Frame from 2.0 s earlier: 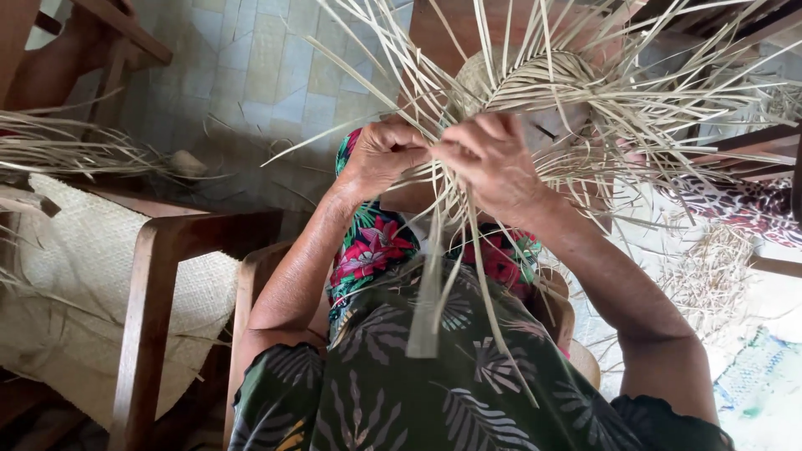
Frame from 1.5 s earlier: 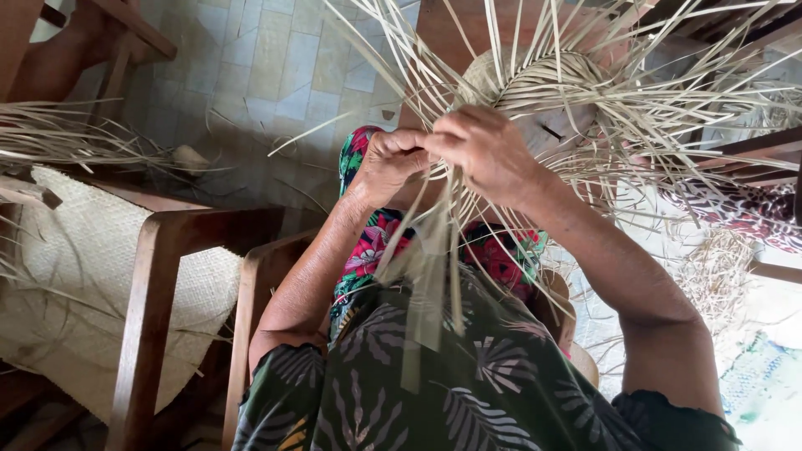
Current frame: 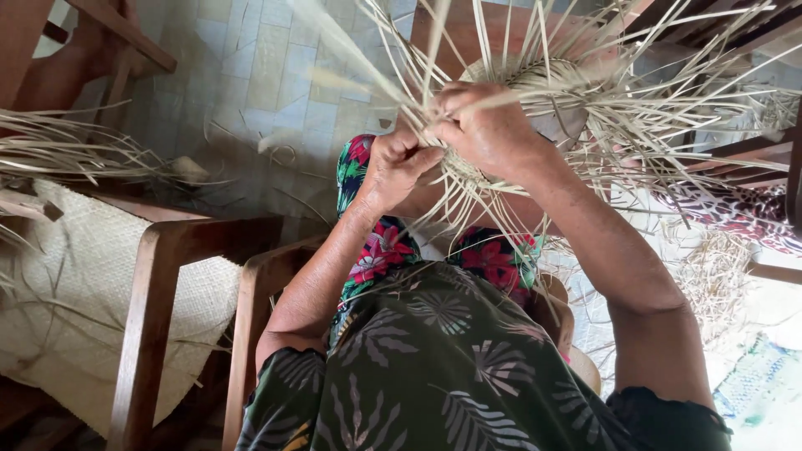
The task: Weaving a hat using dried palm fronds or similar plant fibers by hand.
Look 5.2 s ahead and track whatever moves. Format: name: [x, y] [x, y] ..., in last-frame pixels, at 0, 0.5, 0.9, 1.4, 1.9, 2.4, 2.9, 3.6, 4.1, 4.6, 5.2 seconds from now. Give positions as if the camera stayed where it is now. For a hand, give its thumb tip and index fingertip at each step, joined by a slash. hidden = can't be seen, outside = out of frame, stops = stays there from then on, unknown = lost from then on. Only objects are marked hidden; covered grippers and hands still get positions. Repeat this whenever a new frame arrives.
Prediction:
left hand: [439, 149]/[419, 166] [439, 149]/[421, 165] [450, 156]/[433, 162] [442, 150]/[439, 147] [445, 153]/[435, 158] [442, 150]/[439, 160] [460, 150]/[446, 152] [463, 146]/[459, 152] [465, 135]/[463, 143] [476, 135]/[474, 126] [476, 137]/[475, 124]
right hand: [430, 129]/[435, 124] [455, 147]/[456, 152] [429, 131]/[441, 132] [451, 152]/[455, 149] [443, 124]/[447, 123] [457, 148]/[459, 148] [437, 131]/[445, 129] [470, 145]/[465, 152] [460, 120]/[467, 117] [479, 145]/[474, 148] [458, 108]/[466, 114]

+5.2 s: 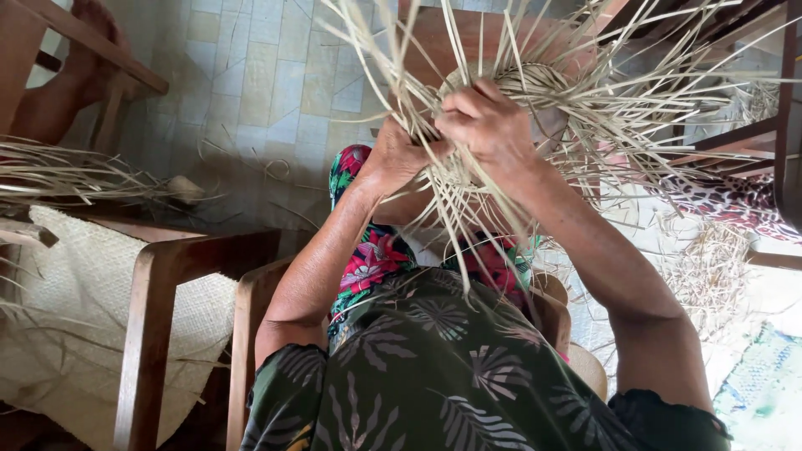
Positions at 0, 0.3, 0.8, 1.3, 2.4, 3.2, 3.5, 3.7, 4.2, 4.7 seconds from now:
left hand: [458, 144]/[455, 131] [453, 144]/[446, 135] [455, 137]/[441, 141] [456, 137]/[448, 131] [466, 141]/[459, 130] [457, 127]/[456, 129] [455, 135]/[454, 127] [458, 133]/[450, 123] [465, 133]/[462, 125] [462, 133]/[458, 121]
right hand: [439, 116]/[449, 121] [449, 128]/[453, 124] [456, 163]/[458, 158] [441, 107]/[456, 107] [482, 132]/[480, 135] [430, 123]/[462, 133] [421, 196]/[432, 204] [449, 161]/[454, 128] [446, 148]/[451, 120] [445, 150]/[447, 123]

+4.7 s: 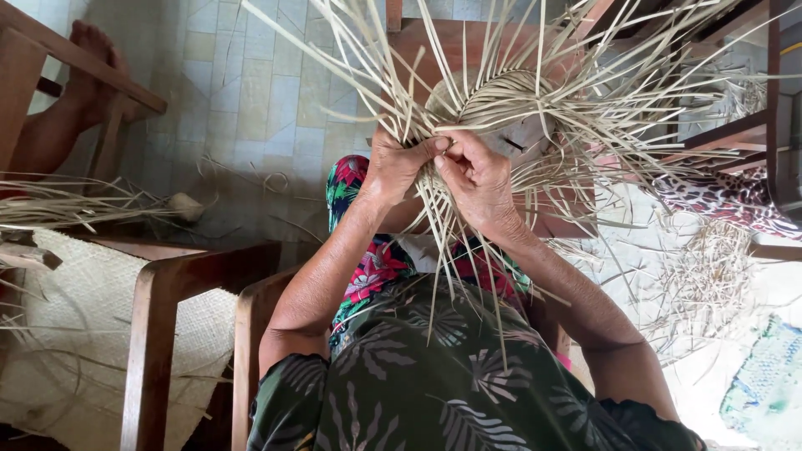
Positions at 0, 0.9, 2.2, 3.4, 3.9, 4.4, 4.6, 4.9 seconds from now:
left hand: [454, 142]/[449, 130] [455, 140]/[443, 117] [413, 178]/[401, 188] [405, 168]/[409, 157] [418, 165]/[412, 178] [420, 165]/[415, 177] [420, 165]/[412, 174] [417, 156]/[411, 173]
right hand: [437, 158]/[437, 132] [362, 227]/[363, 221] [430, 161]/[427, 151] [398, 155]/[407, 156] [399, 159]/[410, 160] [422, 156]/[416, 166] [402, 140]/[412, 145] [421, 165]/[424, 167]

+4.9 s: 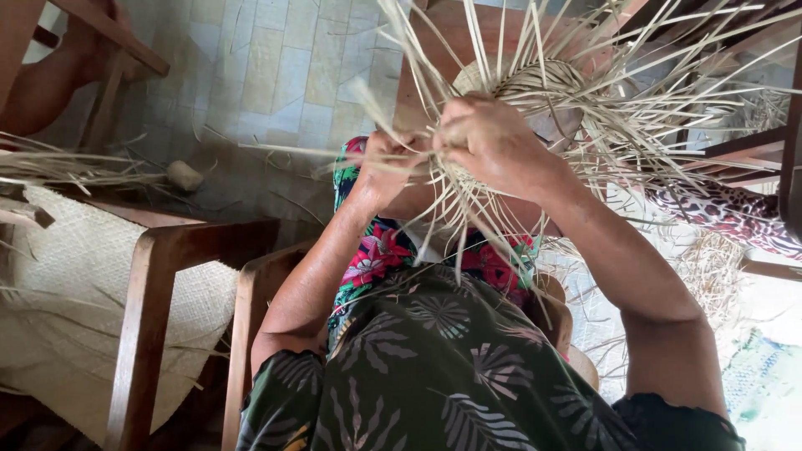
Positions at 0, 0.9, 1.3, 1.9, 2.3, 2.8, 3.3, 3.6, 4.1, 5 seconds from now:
left hand: [439, 142]/[431, 159] [446, 143]/[426, 164] [449, 140]/[451, 143] [455, 138]/[440, 141] [448, 145]/[441, 147] [460, 129]/[455, 126] [471, 136]/[471, 113] [468, 129]/[466, 110] [467, 133]/[462, 128] [476, 122]/[459, 131]
right hand: [441, 152]/[443, 154] [454, 135]/[460, 147] [445, 131]/[447, 119] [441, 117]/[454, 112] [461, 145]/[467, 147] [449, 124]/[457, 116] [447, 111]/[461, 110] [454, 116]/[465, 112] [477, 140]/[483, 140] [463, 124]/[466, 109]

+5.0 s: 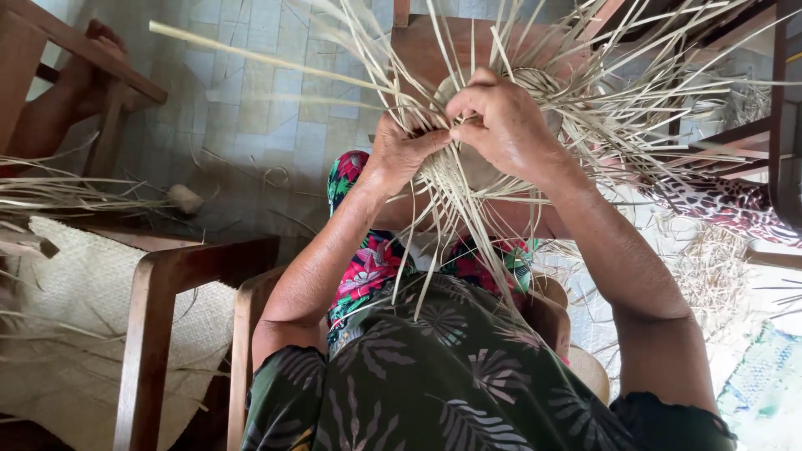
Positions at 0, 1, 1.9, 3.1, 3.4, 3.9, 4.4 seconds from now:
left hand: [459, 132]/[443, 142] [460, 138]/[453, 129] [364, 63]/[377, 78] [458, 150]/[447, 138] [475, 151]/[464, 143] [411, 103]/[410, 102] [308, 199]/[306, 208]
right hand: [448, 135]/[451, 120] [483, 115]/[486, 130] [438, 217]/[439, 171] [529, 120]/[518, 146] [530, 124]/[526, 151] [454, 198]/[458, 195] [468, 205]/[473, 208]

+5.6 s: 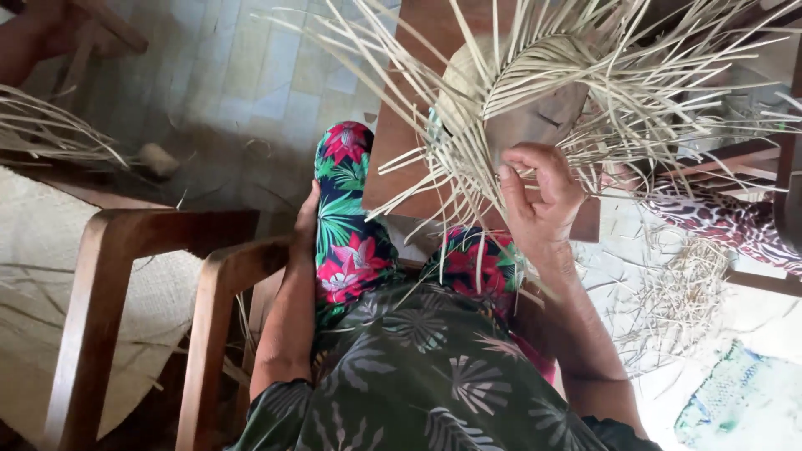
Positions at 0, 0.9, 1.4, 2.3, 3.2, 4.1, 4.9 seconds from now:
left hand: [332, 162]/[347, 172] [306, 163]/[297, 171] [436, 167]/[437, 157] [455, 160]/[441, 156] [462, 152]/[449, 151] [439, 165]/[437, 161] [452, 166]/[439, 170]
right hand: [503, 162]/[505, 155] [489, 161]/[474, 117] [488, 157]/[475, 116] [484, 162]/[473, 115] [450, 160]/[437, 159] [429, 149]/[436, 148] [476, 203]/[473, 197]

